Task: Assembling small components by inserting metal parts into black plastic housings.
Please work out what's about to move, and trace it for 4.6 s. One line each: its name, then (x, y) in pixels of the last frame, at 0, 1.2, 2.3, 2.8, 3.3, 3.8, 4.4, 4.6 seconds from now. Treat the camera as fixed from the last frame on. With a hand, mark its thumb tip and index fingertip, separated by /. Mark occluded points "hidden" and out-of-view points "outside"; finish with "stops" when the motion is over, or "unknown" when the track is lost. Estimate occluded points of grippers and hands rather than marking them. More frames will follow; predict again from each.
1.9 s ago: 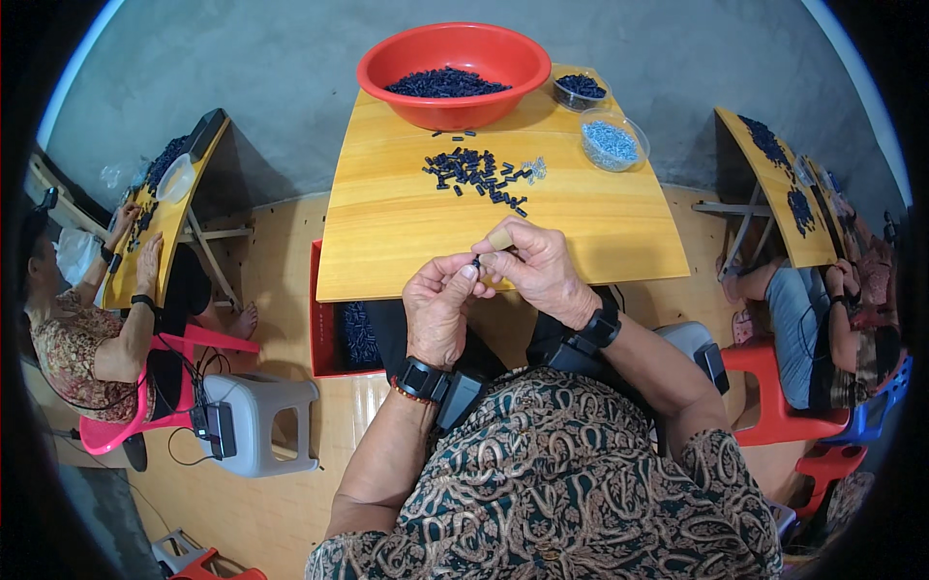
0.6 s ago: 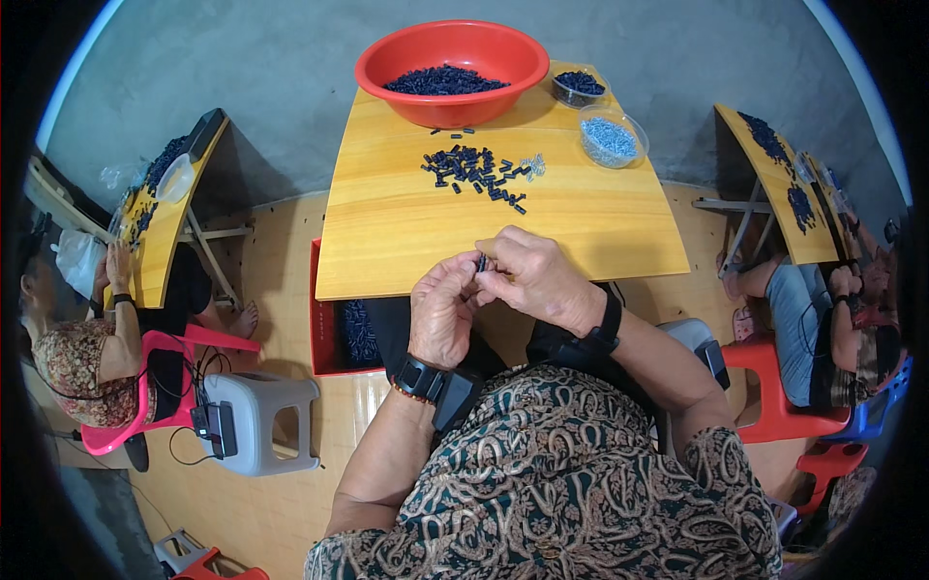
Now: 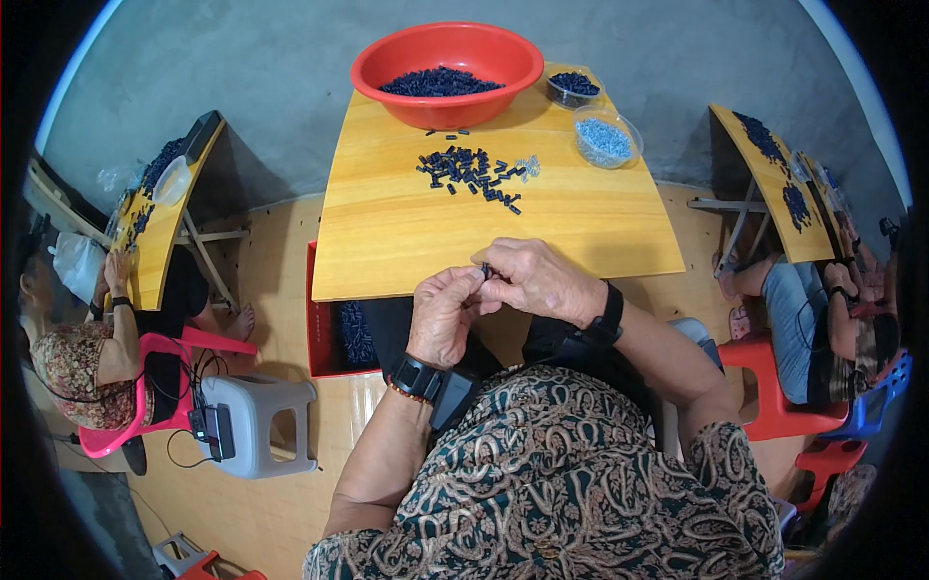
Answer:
black plastic housing: (486, 271) (441, 249) hidden hidden hidden hidden hidden hidden
black plastic housing: hidden hidden hidden hidden hidden (436, 218) (433, 216) (459, 224)
left hand: (471, 272)/(483, 276) (438, 259)/(440, 258) (281, 286)/(270, 287) (418, 236)/(410, 194) (436, 237)/(426, 195) (421, 231)/(419, 208) (432, 225)/(426, 217) (455, 227)/(453, 219)
right hand: (487, 289)/(490, 269) (508, 275)/(503, 253) (554, 196)/(556, 196) (564, 224)/(559, 217) (567, 235)/(563, 229) (576, 236)/(567, 232) (581, 234)/(577, 232) (578, 239)/(574, 235)

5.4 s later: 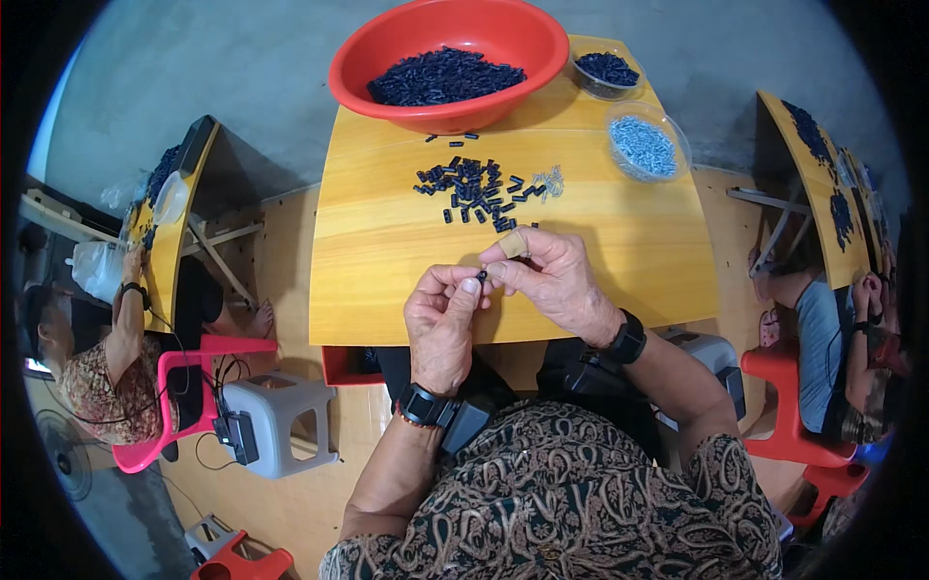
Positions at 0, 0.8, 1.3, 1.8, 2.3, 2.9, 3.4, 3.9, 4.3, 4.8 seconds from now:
black plastic housing: (480, 275) (480, 279) (479, 279) (475, 287) (482, 281) (465, 273) (462, 270) (462, 270) (462, 272) (470, 275)
small metal pin insert: hidden hidden hidden hidden hidden hidden hidden hidden (470, 233) (472, 266)
right hand: (495, 269)/(489, 260) (496, 278)/(490, 273) (496, 274)/(488, 264) (489, 289)/(484, 288) (492, 283)/(489, 279) (501, 225)/(494, 219) (484, 201)/(480, 201) (482, 207)/(482, 204) (488, 233)/(485, 230) (484, 265)/(476, 258)

